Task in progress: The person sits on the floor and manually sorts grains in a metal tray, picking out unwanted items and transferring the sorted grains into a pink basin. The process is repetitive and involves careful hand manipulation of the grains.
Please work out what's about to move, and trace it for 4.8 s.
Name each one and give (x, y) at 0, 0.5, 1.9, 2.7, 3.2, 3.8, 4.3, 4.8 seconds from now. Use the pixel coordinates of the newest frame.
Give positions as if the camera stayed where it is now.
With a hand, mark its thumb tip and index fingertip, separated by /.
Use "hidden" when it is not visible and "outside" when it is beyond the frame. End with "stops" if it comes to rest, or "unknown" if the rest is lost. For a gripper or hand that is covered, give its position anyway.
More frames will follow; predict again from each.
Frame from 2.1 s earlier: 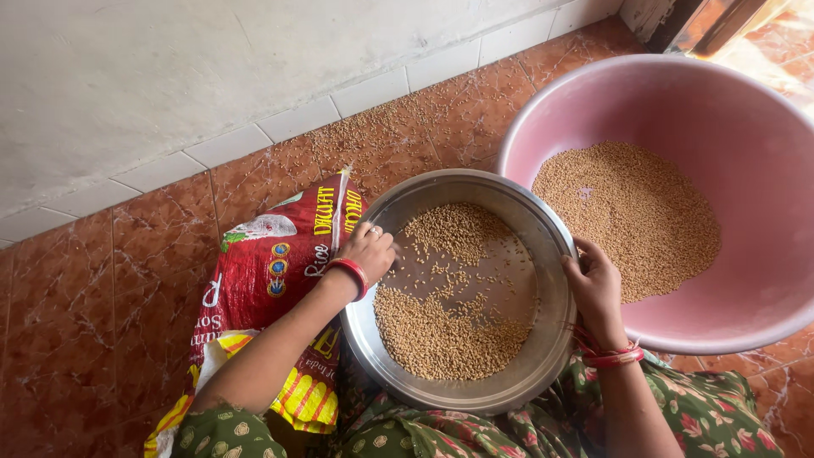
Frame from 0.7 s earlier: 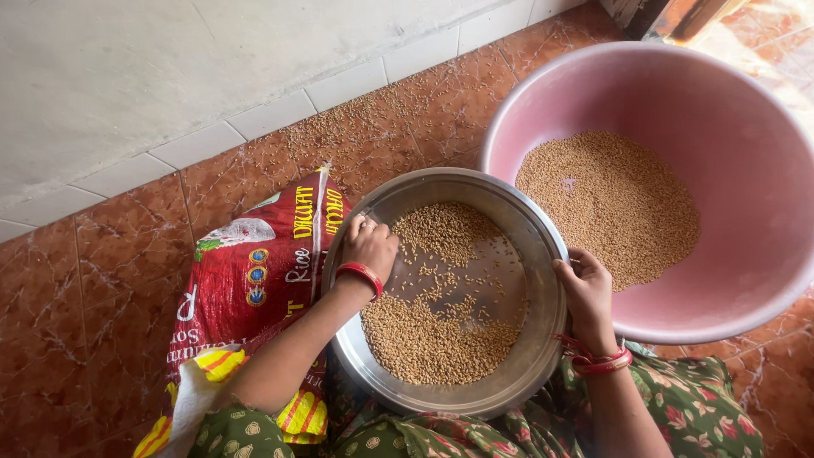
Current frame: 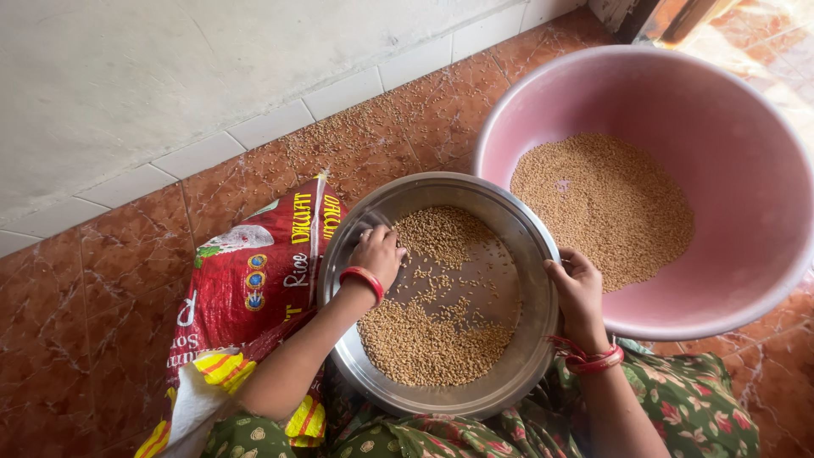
left hand: (408, 252)/(398, 233) (417, 352)/(424, 345) (445, 268)/(449, 265) (444, 262)/(440, 265) (451, 270)/(449, 274) (382, 192)/(368, 162) (481, 288)/(471, 279) (482, 282)/(479, 274)

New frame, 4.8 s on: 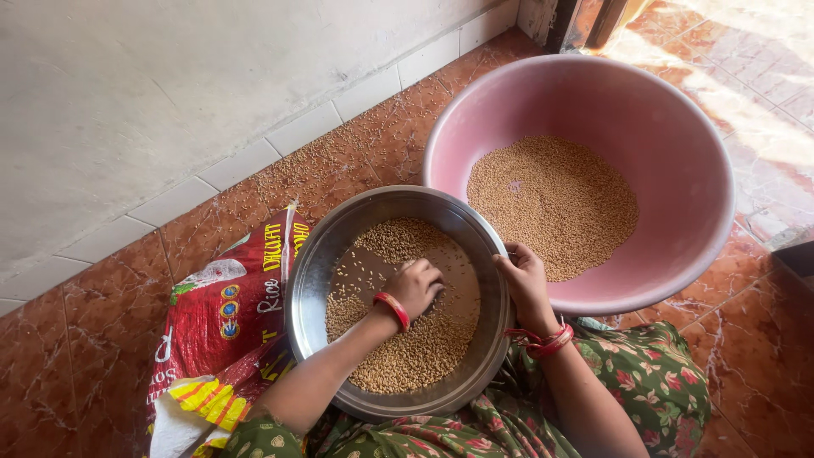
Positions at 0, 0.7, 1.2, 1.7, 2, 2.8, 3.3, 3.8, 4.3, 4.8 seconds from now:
left hand: (439, 285)/(436, 278) (441, 279)/(436, 276) (350, 260)/(351, 247) (403, 341)/(406, 327) (371, 271)/(365, 258) (415, 298)/(414, 287) (372, 276)/(371, 275) (416, 299)/(413, 293) (413, 298)/(412, 302) (325, 235)/(310, 208)

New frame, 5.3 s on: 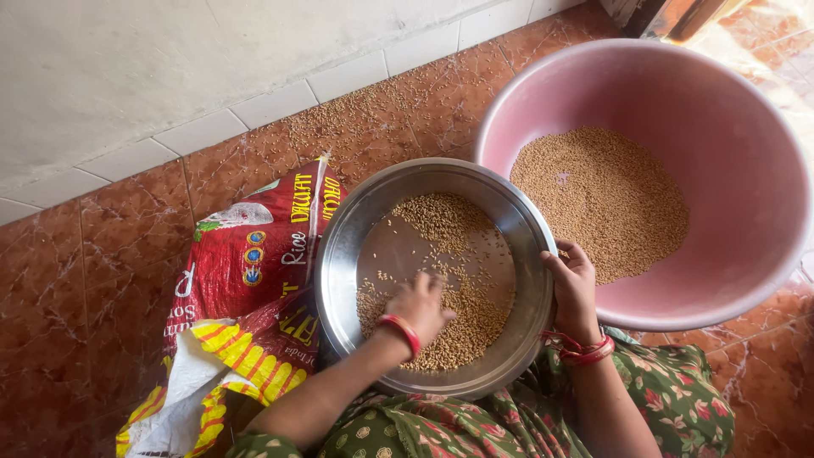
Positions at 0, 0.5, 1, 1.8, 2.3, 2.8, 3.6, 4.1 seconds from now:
left hand: (453, 318)/(433, 281) (393, 280)/(399, 282) (376, 257)/(386, 250) (378, 254)/(382, 248) (411, 289)/(408, 286) (407, 289)/(408, 293) (352, 194)/(348, 163) (380, 259)/(380, 255)

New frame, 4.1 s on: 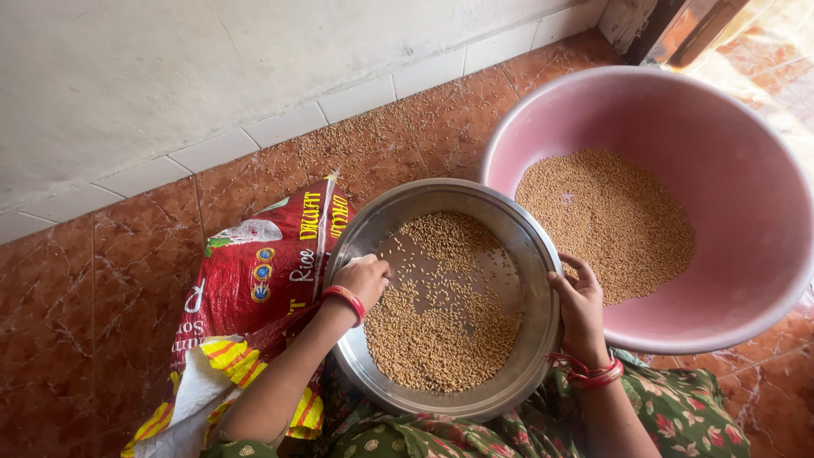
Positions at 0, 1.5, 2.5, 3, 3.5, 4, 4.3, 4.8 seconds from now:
left hand: (386, 279)/(386, 276) (389, 277)/(386, 260) (452, 305)/(458, 299) (504, 371)/(510, 343) (429, 306)/(436, 305) (496, 290)/(495, 286) (502, 295)/(495, 290) (501, 291)/(502, 287)

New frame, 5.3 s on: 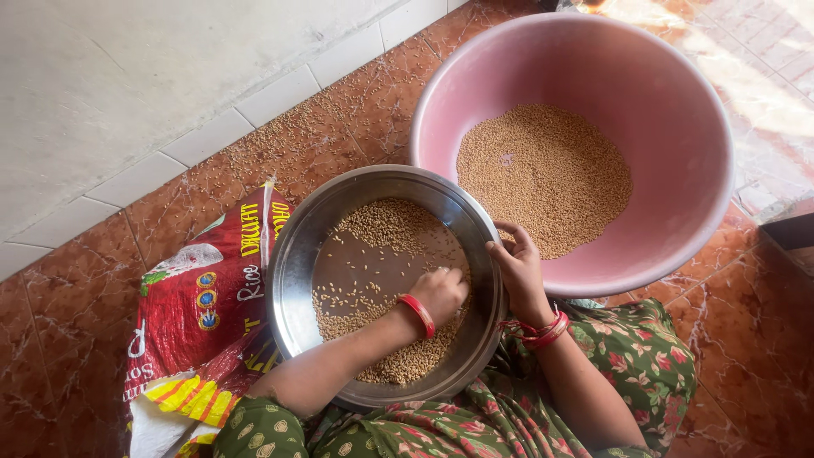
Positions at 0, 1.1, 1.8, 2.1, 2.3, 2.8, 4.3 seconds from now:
left hand: (457, 293)/(455, 293) (425, 253)/(423, 251) (426, 265)/(421, 254) (409, 249)/(405, 249) (410, 259)/(409, 258) (421, 257)/(419, 258) (339, 304)/(337, 279)

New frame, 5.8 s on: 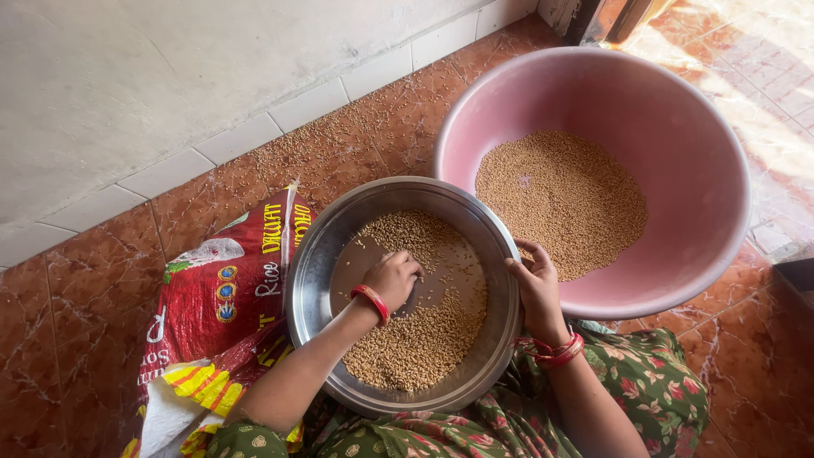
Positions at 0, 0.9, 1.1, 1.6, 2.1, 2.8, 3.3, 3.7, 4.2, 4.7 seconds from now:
left hand: (416, 275)/(419, 276) (424, 275)/(420, 277) (371, 214)/(364, 198) (414, 300)/(411, 298) (408, 292)/(405, 293) (440, 301)/(437, 294) (435, 294)/(437, 293) (434, 296)/(436, 298) (397, 217)/(399, 203) (447, 296)/(453, 292)

